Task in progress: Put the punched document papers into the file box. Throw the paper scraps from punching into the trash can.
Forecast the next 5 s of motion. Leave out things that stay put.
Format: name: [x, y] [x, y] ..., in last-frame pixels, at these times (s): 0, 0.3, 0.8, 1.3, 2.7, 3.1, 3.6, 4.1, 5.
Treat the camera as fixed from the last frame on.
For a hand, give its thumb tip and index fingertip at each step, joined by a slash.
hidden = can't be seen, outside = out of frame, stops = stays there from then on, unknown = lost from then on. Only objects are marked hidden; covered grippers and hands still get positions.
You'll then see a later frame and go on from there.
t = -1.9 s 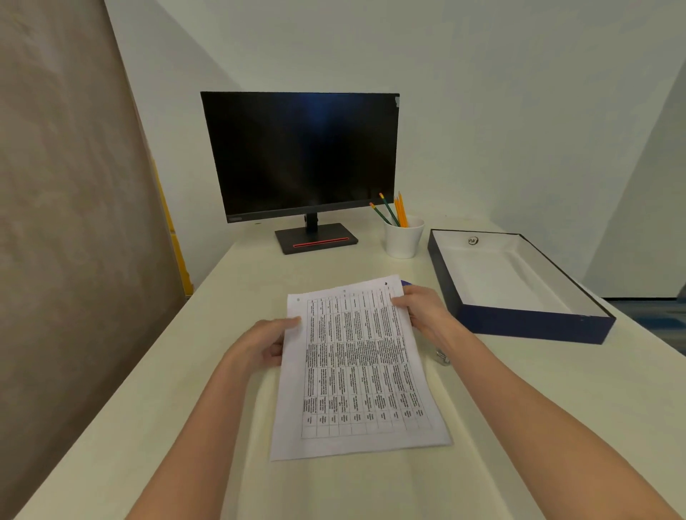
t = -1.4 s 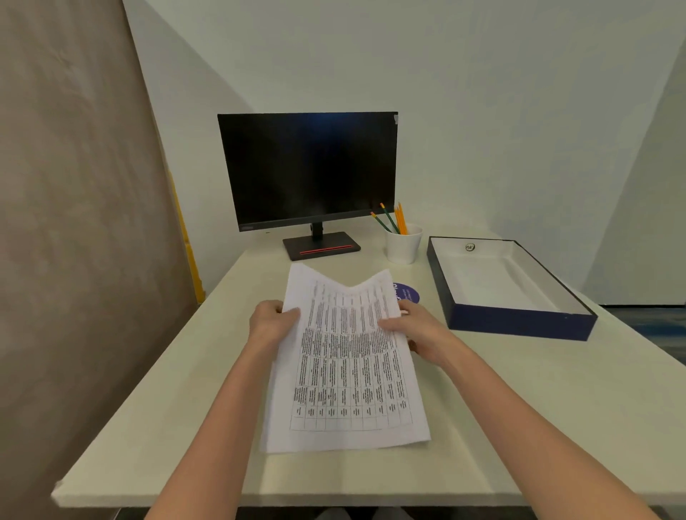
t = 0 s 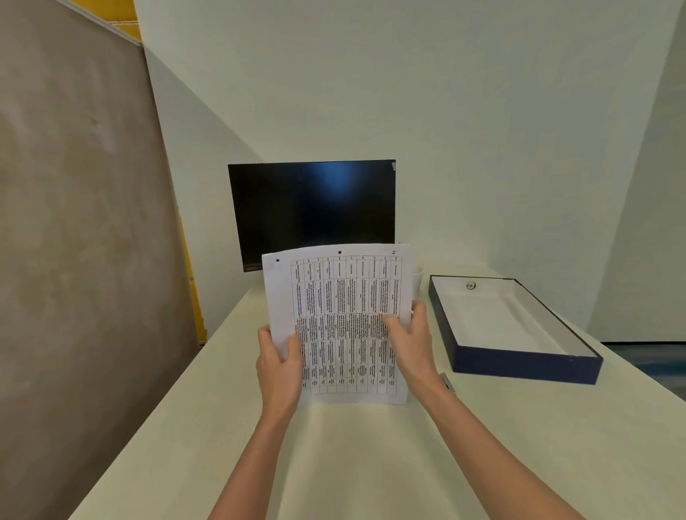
stack of printed punched papers: [341, 326] [341, 324] [340, 322] [350, 333] [491, 328] [492, 332] [498, 328] stops
left hand: [293, 335]/[288, 329] [291, 342]/[294, 339] [295, 361]/[297, 357] [306, 362]/[305, 355] [460, 333]/[467, 338] [461, 337]/[457, 344] [403, 305]/[410, 297] [274, 365]/[282, 351] [262, 372]/[271, 357]
right hand: [388, 315]/[395, 300] [388, 322]/[386, 308] [386, 355]/[386, 332] [404, 368]/[395, 348] [539, 331]/[539, 337] [539, 341]/[540, 347] [459, 307]/[450, 304] [393, 373]/[378, 368] [366, 364]/[353, 344]

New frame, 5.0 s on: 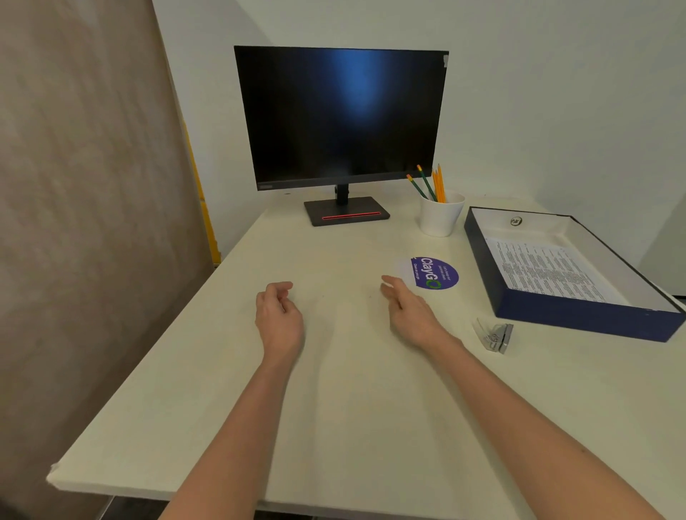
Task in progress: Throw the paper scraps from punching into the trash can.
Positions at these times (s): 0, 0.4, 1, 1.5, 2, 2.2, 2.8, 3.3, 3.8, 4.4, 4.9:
tiny paper punch scraps: hidden hidden [353, 349] [353, 349] [353, 349] [353, 349] [353, 349] [346, 361] [343, 359] [346, 354] hidden
left hand: [279, 300]/[289, 286] [275, 310]/[287, 288] [337, 314]/[338, 295] [318, 327]/[334, 309] [302, 333]/[323, 313] [299, 333]/[320, 312] [307, 330]/[328, 315] [307, 333]/[328, 317] [345, 343]/[350, 342] [348, 339]/[350, 340] [337, 319]/[337, 323]
right hand: [395, 301]/[381, 278] [379, 313]/[359, 295] [386, 317]/[370, 294] [394, 322]/[375, 297] [383, 331]/[362, 300] [362, 329]/[342, 307] [356, 347]/[357, 341] [351, 339]/[352, 340] [359, 331]/[358, 337] [362, 330]/[359, 333] [369, 320]/[365, 326]

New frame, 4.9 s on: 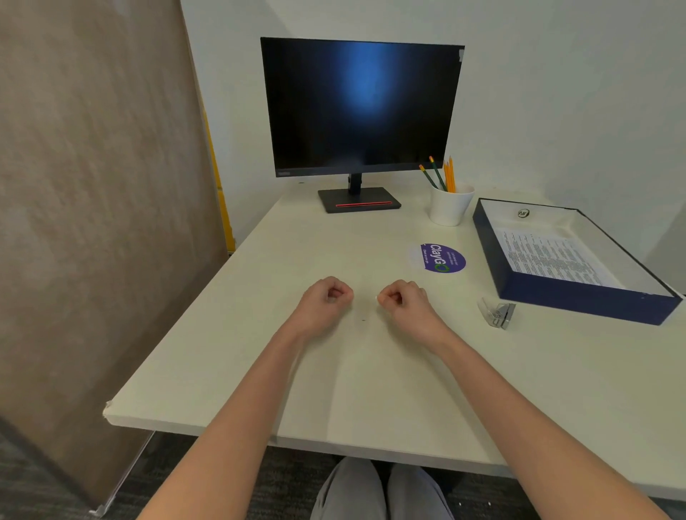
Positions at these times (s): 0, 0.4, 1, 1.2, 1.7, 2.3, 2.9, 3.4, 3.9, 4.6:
left hand: [352, 293]/[352, 297] [398, 268]/[397, 269] outside outside outside outside outside outside outside [400, 283]/[410, 271]
right hand: [381, 296]/[378, 301] [422, 278]/[420, 281] outside outside outside outside outside outside outside [471, 311]/[455, 302]

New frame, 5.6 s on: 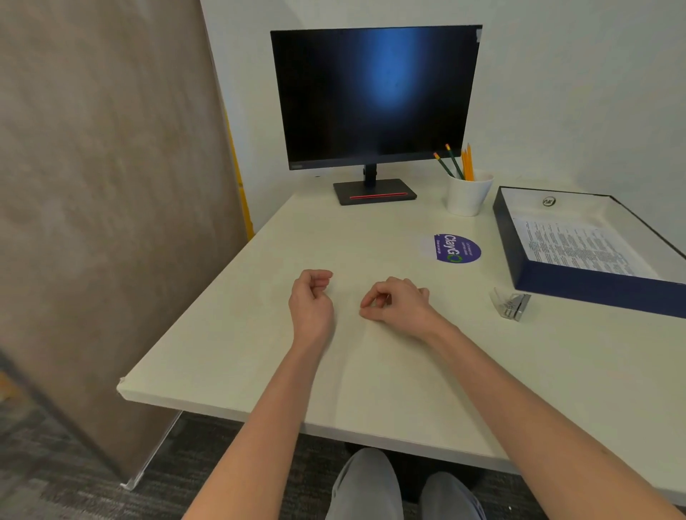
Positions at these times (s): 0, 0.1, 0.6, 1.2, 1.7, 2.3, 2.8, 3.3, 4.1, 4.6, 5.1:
left hand: [312, 304]/[328, 277] [311, 305]/[328, 278] [337, 292]/[347, 289] [357, 305]/[357, 301] [355, 304]/[353, 304] [355, 264]/[356, 267] [337, 291]/[336, 290] [344, 294]/[343, 289] [352, 304]/[352, 301] [331, 270]/[331, 272] [539, 271]/[538, 275]
right hand: [360, 309]/[361, 306] [365, 302]/[361, 304] [360, 308]/[359, 308] [373, 296]/[370, 300] [374, 293]/[371, 297] [392, 266]/[388, 267] [399, 283]/[395, 284] [368, 290]/[364, 296] [366, 290]/[365, 293] [372, 277]/[369, 283] [546, 278]/[536, 283]

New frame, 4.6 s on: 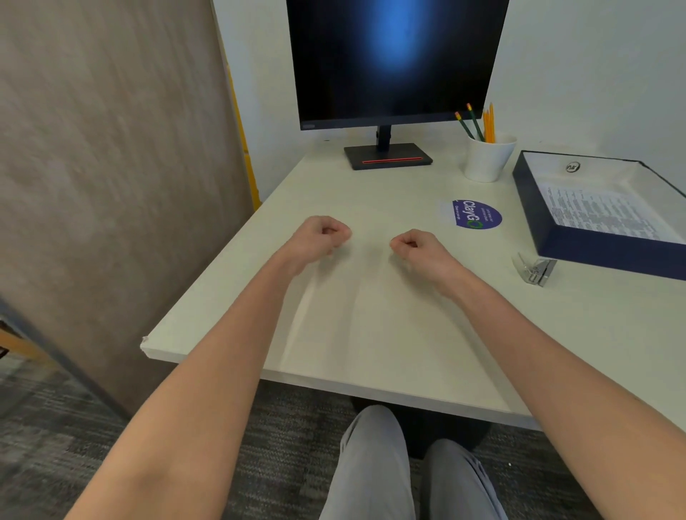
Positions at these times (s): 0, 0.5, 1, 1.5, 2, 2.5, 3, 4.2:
left hand: [350, 234]/[350, 236] [575, 234]/[573, 237] outside outside outside outside outside outside
right hand: [393, 242]/[390, 247] [581, 241]/[570, 247] outside outside outside outside outside outside

